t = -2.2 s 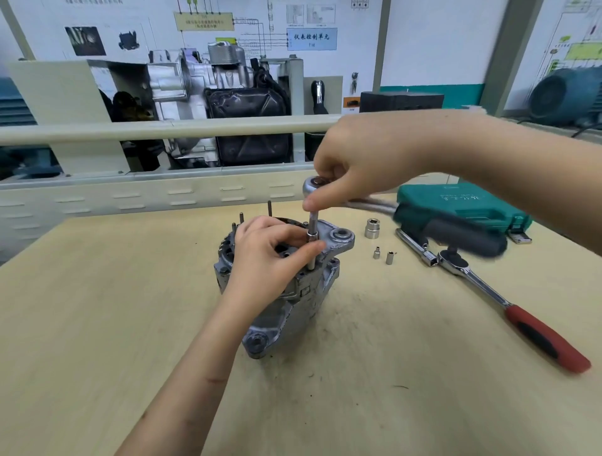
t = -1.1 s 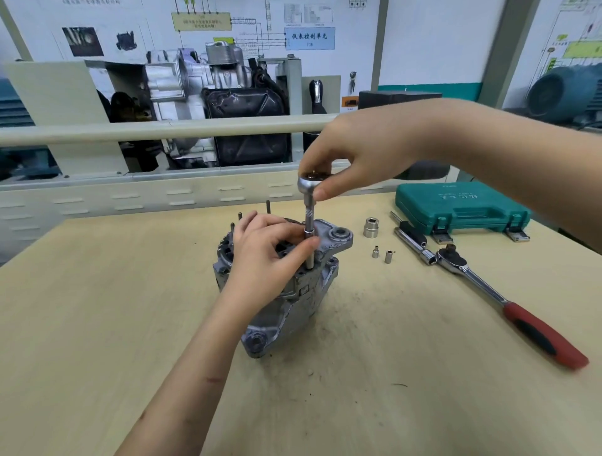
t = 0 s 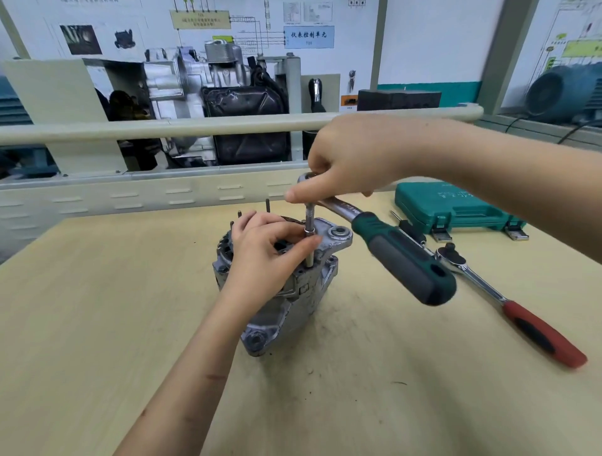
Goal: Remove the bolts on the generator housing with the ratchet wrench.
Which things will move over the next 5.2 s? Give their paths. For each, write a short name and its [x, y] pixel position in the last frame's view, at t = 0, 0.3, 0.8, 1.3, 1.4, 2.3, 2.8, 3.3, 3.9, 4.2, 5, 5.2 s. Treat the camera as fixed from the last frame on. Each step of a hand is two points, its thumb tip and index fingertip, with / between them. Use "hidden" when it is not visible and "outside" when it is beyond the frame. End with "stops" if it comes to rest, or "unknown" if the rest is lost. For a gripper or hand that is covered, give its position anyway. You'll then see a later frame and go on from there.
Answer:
ratchet wrench with green-black handle and socket extension: [353, 214] [328, 183] [386, 207] [327, 177] [324, 178] [314, 180] [316, 179] [380, 190] [380, 187] [379, 190] [388, 187] [343, 171]
left hand: [322, 236]/[314, 238] [324, 230]/[322, 229] [324, 242]/[319, 240] [321, 237]/[318, 235] [319, 239]/[314, 238] [319, 239]/[312, 243] [324, 234]/[317, 236] [320, 233]/[309, 236] [319, 233]/[312, 231] [322, 233]/[314, 236] [322, 229]/[315, 232] [323, 234]/[320, 236]
right hand: [281, 196]/[340, 192] [300, 204]/[315, 192] [290, 200]/[339, 193] [313, 197]/[311, 190] [311, 202]/[309, 192] [299, 200]/[307, 189] [304, 202]/[301, 196] [288, 196]/[326, 181] [288, 190]/[319, 181] [289, 195]/[317, 180] [288, 196]/[319, 179] [307, 197]/[299, 185]

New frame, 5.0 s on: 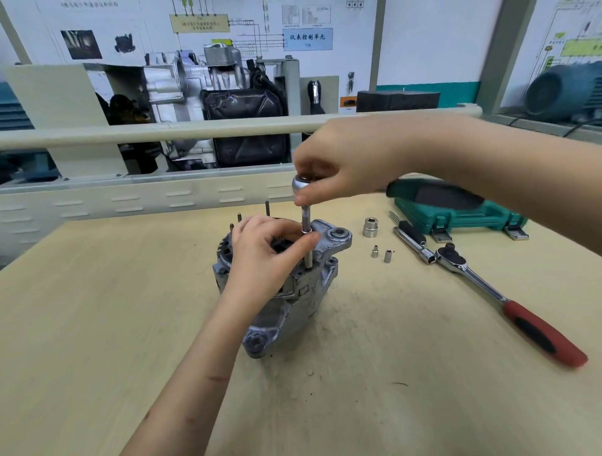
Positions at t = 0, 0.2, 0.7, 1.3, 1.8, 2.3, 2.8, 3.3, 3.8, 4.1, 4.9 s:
ratchet wrench with green-black handle and socket extension: [386, 189] [341, 173] [379, 192] [312, 182] [315, 180] [381, 192] [313, 179] [380, 187] [382, 186] [380, 190] [310, 180]
left hand: [320, 230]/[313, 234] [322, 236]/[319, 237] [318, 236]/[307, 247] [319, 238]/[311, 248] [327, 241]/[313, 239] [328, 242]/[314, 243] [318, 239]/[311, 237] [327, 240]/[308, 248] [321, 240]/[311, 243] [325, 241]/[310, 248] [326, 242]/[307, 247]
right hand: [287, 198]/[317, 181] [305, 199]/[297, 188] [284, 196]/[338, 194] [302, 200]/[307, 190] [307, 199]/[315, 198] [292, 200]/[339, 186] [300, 196]/[316, 190] [288, 198]/[332, 179] [286, 201]/[328, 183] [288, 201]/[328, 179] [288, 201]/[306, 185]

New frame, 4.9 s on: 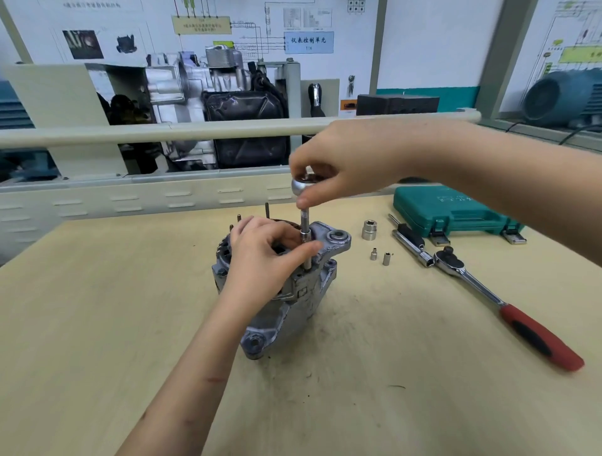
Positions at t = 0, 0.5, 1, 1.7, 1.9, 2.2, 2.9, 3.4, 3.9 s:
ratchet wrench with green-black handle and socket extension: [310, 182] [326, 172] [305, 182] [308, 181] [325, 179] [363, 174] [357, 174] [372, 181] [331, 166]
left hand: [326, 244]/[307, 249] [318, 238]/[311, 246] [317, 236]/[313, 241] [321, 238]/[314, 243] [322, 236]/[316, 237] [319, 234]/[317, 243] [313, 241]/[316, 241] [319, 239]/[312, 247] [320, 242]/[311, 253]
right hand: [288, 202]/[306, 187] [292, 203]/[289, 185] [292, 194]/[310, 186] [287, 197]/[316, 187] [286, 192]/[300, 186] [306, 209]/[305, 218] [330, 168]/[306, 168] [325, 184]/[322, 177] [326, 165]/[294, 181]

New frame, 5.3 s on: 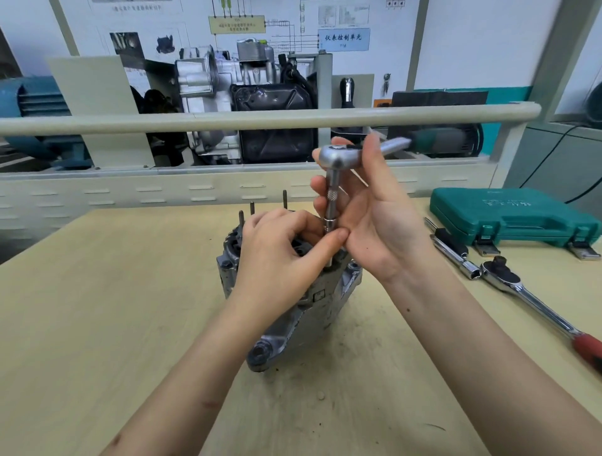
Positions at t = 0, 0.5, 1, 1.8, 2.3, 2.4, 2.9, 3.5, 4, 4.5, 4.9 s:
ratchet wrench with green-black handle and socket extension: [395, 145] [408, 152] [344, 144] [353, 134] [343, 135] [344, 135] [386, 139] [401, 147] [361, 132] [345, 134] [404, 147]
right hand: [367, 135]/[328, 147] [363, 138]/[338, 143] [351, 132]/[313, 155] [351, 133]/[306, 161] [356, 133]/[314, 152] [354, 135]/[312, 154] [360, 140]/[314, 156] [362, 141]/[332, 149] [363, 135]/[318, 159] [355, 133]/[314, 154] [361, 140]/[338, 135]

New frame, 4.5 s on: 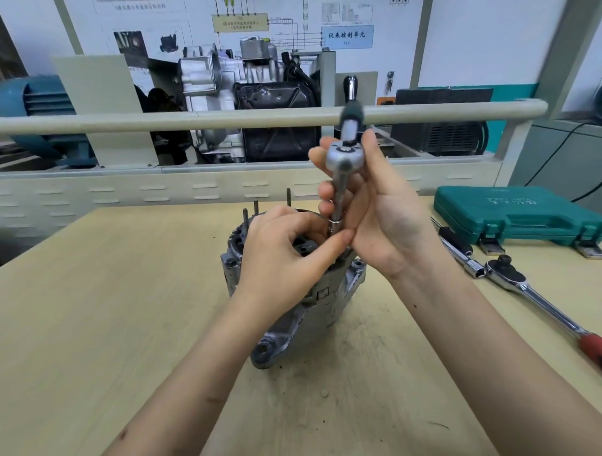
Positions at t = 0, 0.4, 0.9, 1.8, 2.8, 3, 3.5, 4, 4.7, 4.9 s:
ratchet wrench with green-black handle and socket extension: [350, 132] [410, 144] [363, 136] [382, 135] [402, 141] [380, 134] [405, 140] [361, 133] [357, 126] [397, 136]
left hand: [361, 233]/[339, 247] [358, 227]/[325, 251] [348, 234]/[340, 243] [346, 234]/[329, 249] [349, 236]/[335, 245] [353, 234]/[334, 246] [350, 229]/[329, 247] [347, 229]/[332, 245] [346, 232]/[330, 244] [348, 230]/[323, 249]
right hand: [360, 130]/[318, 151] [366, 137]/[343, 132] [367, 132]/[330, 150] [371, 130]/[323, 141] [369, 136]/[341, 144] [367, 131]/[327, 148] [363, 140]/[336, 141] [358, 132]/[311, 156] [360, 142]/[299, 157] [363, 146]/[324, 139]

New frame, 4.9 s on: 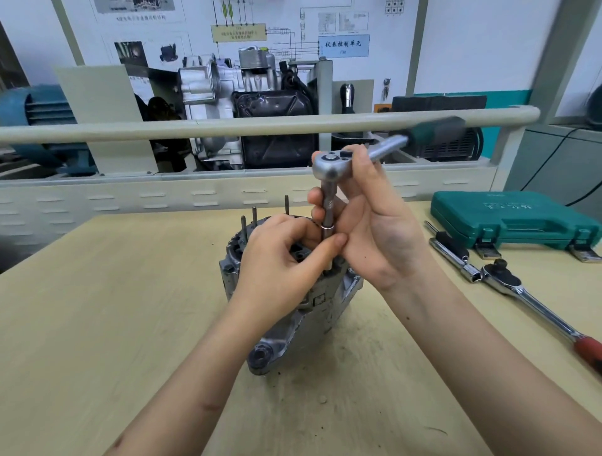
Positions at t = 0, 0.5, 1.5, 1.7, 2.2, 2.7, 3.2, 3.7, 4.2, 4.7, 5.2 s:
ratchet wrench with green-black handle and socket extension: [389, 146] [340, 139] [352, 138] [408, 156] [361, 149] [372, 153] [382, 150] [379, 148] [402, 150] [361, 145] [371, 145]
left hand: [343, 237]/[319, 256] [345, 237]/[320, 254] [340, 240]/[332, 254] [345, 235]/[332, 253] [345, 232]/[340, 249] [310, 121]/[314, 126] [346, 135]/[368, 152] [358, 153]/[360, 151] [339, 149]/[363, 141] [356, 146]/[345, 144] [343, 163]/[354, 149]
right hand: [357, 156]/[320, 149] [348, 146]/[306, 159] [357, 147]/[309, 162] [363, 152]/[353, 152] [336, 155]/[303, 174] [338, 171]/[307, 172] [330, 172]/[311, 159] [314, 182]/[299, 171] [319, 178]/[306, 191] [312, 183]/[290, 181] [313, 180]/[297, 160]

